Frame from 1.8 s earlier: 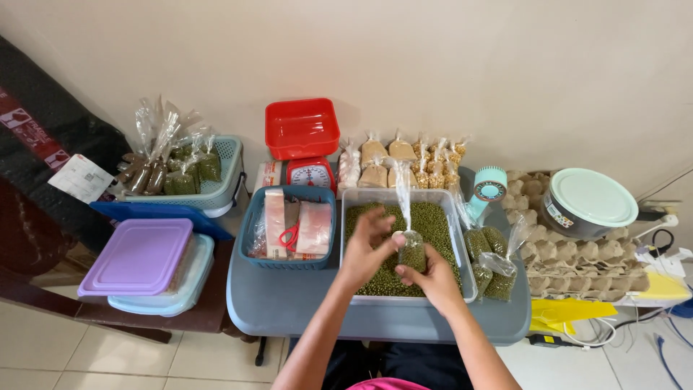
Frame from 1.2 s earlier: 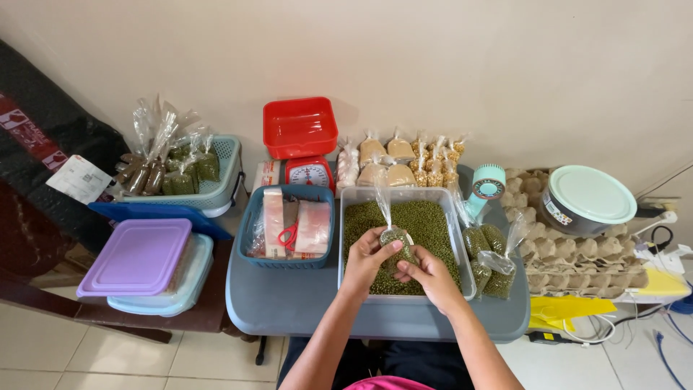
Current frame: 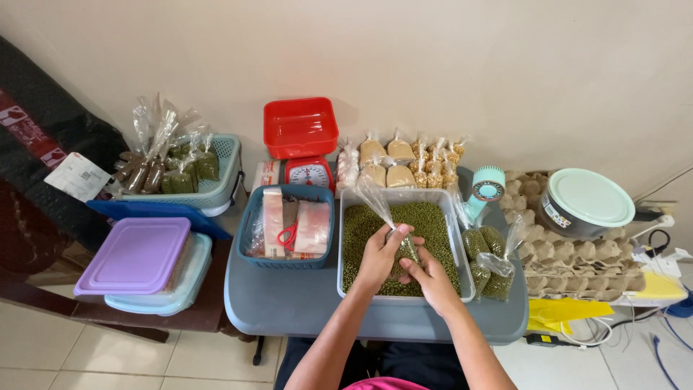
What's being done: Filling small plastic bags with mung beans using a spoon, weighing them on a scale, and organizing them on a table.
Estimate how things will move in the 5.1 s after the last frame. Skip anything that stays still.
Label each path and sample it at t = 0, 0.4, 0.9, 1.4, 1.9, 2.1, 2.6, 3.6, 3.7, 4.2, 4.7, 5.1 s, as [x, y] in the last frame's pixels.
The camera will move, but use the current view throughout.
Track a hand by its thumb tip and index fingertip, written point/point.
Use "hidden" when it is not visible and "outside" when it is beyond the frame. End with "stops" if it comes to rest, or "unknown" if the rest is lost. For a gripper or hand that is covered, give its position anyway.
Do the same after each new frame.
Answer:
filled bag of mung beans: [405, 245] [405, 246] [406, 247] [406, 248] [461, 257] [546, 277] [515, 287] [496, 292] stops
left hand: [409, 224]/[416, 227] [410, 224]/[416, 230] [412, 228]/[419, 233] [407, 228]/[414, 235] [385, 255]/[379, 246] [386, 259]/[380, 252] [386, 260]/[380, 255] [387, 260]/[379, 257] [380, 254]/[377, 244] [309, 237]/[291, 226] [293, 229]/[294, 228] [287, 225]/[276, 210]
right hand: [401, 255]/[398, 253] [399, 256]/[396, 252] [405, 256]/[399, 240] [402, 253]/[398, 243] [464, 264]/[459, 246] [563, 284]/[561, 260] [514, 296]/[527, 287] [524, 290]/[537, 281] [484, 284]/[491, 277] [389, 279]/[395, 264] stops

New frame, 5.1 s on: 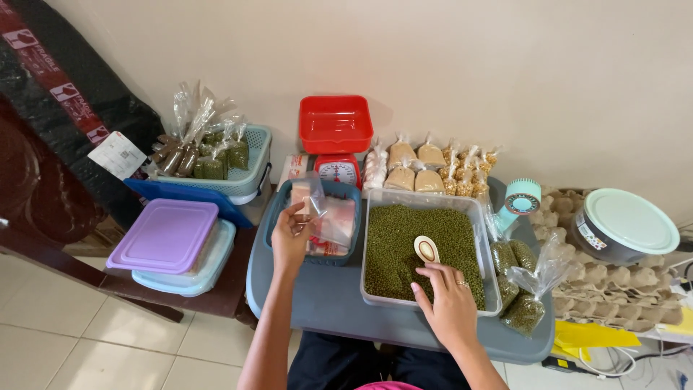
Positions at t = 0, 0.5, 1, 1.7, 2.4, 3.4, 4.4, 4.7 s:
small clear plastic bag: [312, 200] [385, 233] [408, 252] [422, 259] [418, 254] [410, 254] [415, 265] [411, 264]
left hand: [313, 221]/[303, 206] [390, 238]/[382, 226] [388, 220]/[379, 214] [415, 274]/[406, 258] [411, 273]/[407, 262] [417, 275]/[409, 267] [414, 268]/[410, 264] [406, 262]/[405, 263]
right hand: [414, 285]/[420, 270] [397, 294]/[405, 259] [433, 285]/[428, 286] [429, 266]/[426, 281] [422, 268]/[423, 256] [421, 263]/[416, 261] [425, 264]/[422, 256] [414, 275]/[415, 259]

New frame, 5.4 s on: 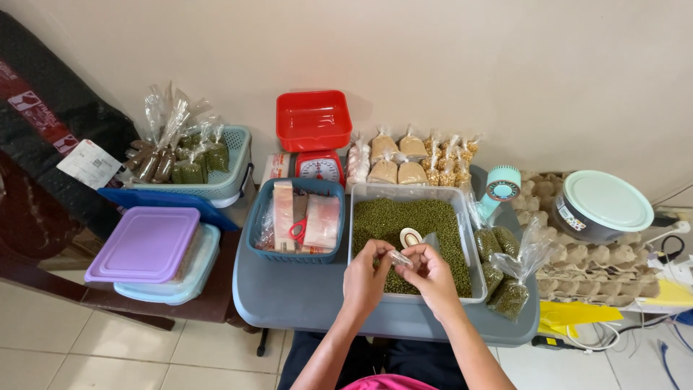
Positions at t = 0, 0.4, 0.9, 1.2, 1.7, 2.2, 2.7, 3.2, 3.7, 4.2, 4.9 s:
left hand: [388, 256]/[390, 252] [402, 268]/[397, 259] [386, 265]/[388, 256] [384, 255]/[386, 249] [390, 262]/[387, 258] [382, 263]/[387, 254] [387, 260]/[386, 255] [388, 269]/[389, 260] [390, 272]/[387, 268] [398, 269]/[399, 263] [397, 260]/[397, 245]
right hand: [396, 270]/[403, 253] [413, 259]/[410, 248] [401, 262]/[401, 260] [399, 265]/[403, 255] [398, 268]/[402, 257] [396, 272]/[399, 259] [405, 269]/[406, 260] [406, 263]/[403, 257] [408, 265]/[413, 263] [412, 266]/[409, 257] [421, 259]/[422, 250]

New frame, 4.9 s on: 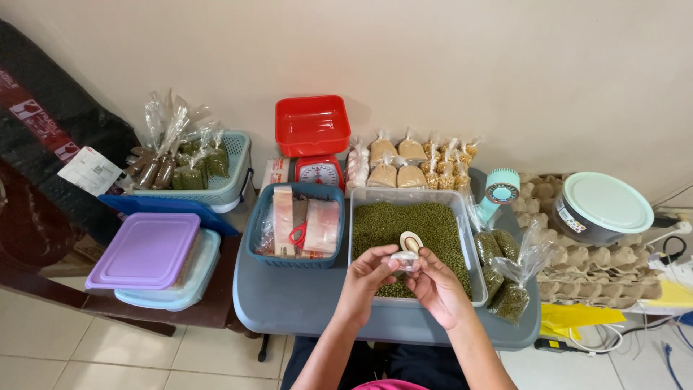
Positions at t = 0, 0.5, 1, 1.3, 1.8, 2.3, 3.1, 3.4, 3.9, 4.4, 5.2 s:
small clear plastic bag: [404, 261] [403, 262] [393, 251] [391, 251] [393, 257] [393, 260] [387, 253] [387, 252] [368, 232] [371, 235] [373, 237]
left hand: [396, 263]/[397, 248] [411, 273]/[399, 264] [387, 257]/[390, 253] [382, 261]/[392, 263] [386, 262]/[392, 254] [387, 263]/[395, 254] [383, 253]/[388, 248] [379, 253]/[387, 248] [360, 243]/[369, 233] [365, 246]/[372, 233] [367, 248]/[375, 234]
right hand: [420, 262]/[421, 253] [415, 264]/[418, 253] [409, 267]/[406, 263] [407, 268]/[396, 265] [401, 282]/[395, 271] [392, 278]/[400, 272] [411, 263]/[402, 261] [411, 255]/[406, 255] [432, 281]/[430, 266] [428, 238]/[425, 231] [421, 233]/[411, 238]

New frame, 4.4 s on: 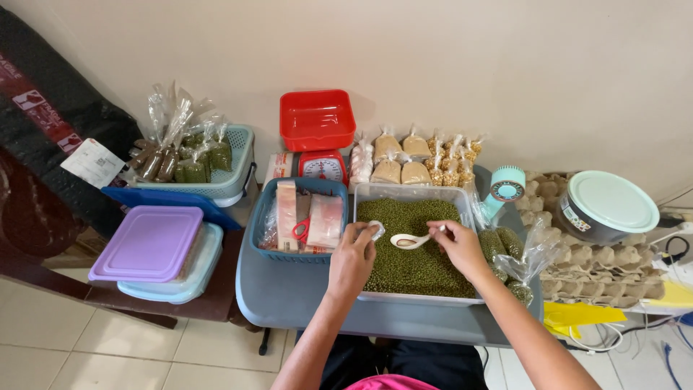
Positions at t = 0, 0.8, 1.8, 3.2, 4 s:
small clear plastic bag: [375, 231] [377, 233] [380, 244] [385, 241] [384, 248]
white soup spoon: [416, 239] [408, 243] [415, 233] [423, 253] [419, 238]
left hand: [369, 242]/[377, 229] [371, 243]/[379, 230] [380, 251]/[386, 230] stops
right hand: [432, 235]/[429, 228] [425, 230]/[415, 235] [432, 219]/[425, 224] [435, 238]/[427, 245] [453, 220]/[440, 224]

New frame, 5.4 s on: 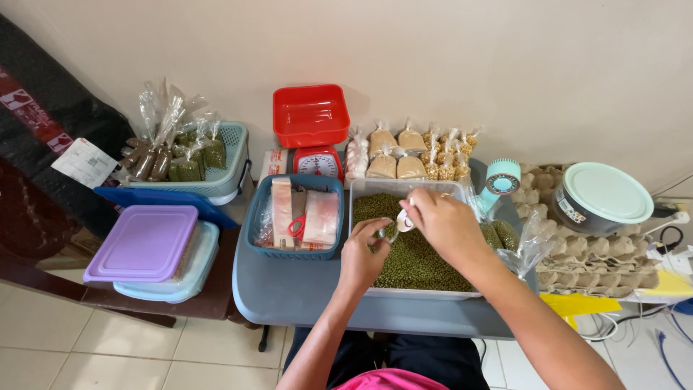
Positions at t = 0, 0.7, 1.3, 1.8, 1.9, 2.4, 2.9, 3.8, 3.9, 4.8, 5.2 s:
white soup spoon: [405, 219] [428, 221] [412, 246] [418, 236] [418, 233] [410, 227] [399, 229] [425, 251] [419, 255] [418, 228] [408, 226]
left hand: [383, 240]/[389, 221] [367, 235]/[377, 218] [374, 242]/[384, 226] [375, 242]/[385, 225] [375, 242]/[384, 225] [380, 245]/[388, 227] [380, 245]/[387, 226] [379, 238]/[385, 231] stops
right hand: [408, 204]/[416, 208] [432, 213]/[435, 212] [428, 228]/[420, 235] [452, 214]/[438, 219] [454, 210]/[440, 216] [421, 211]/[420, 218] [400, 214]/[408, 216] [436, 237]/[433, 240] [430, 239]/[426, 247] [454, 207]/[440, 215] [420, 208]/[419, 215]

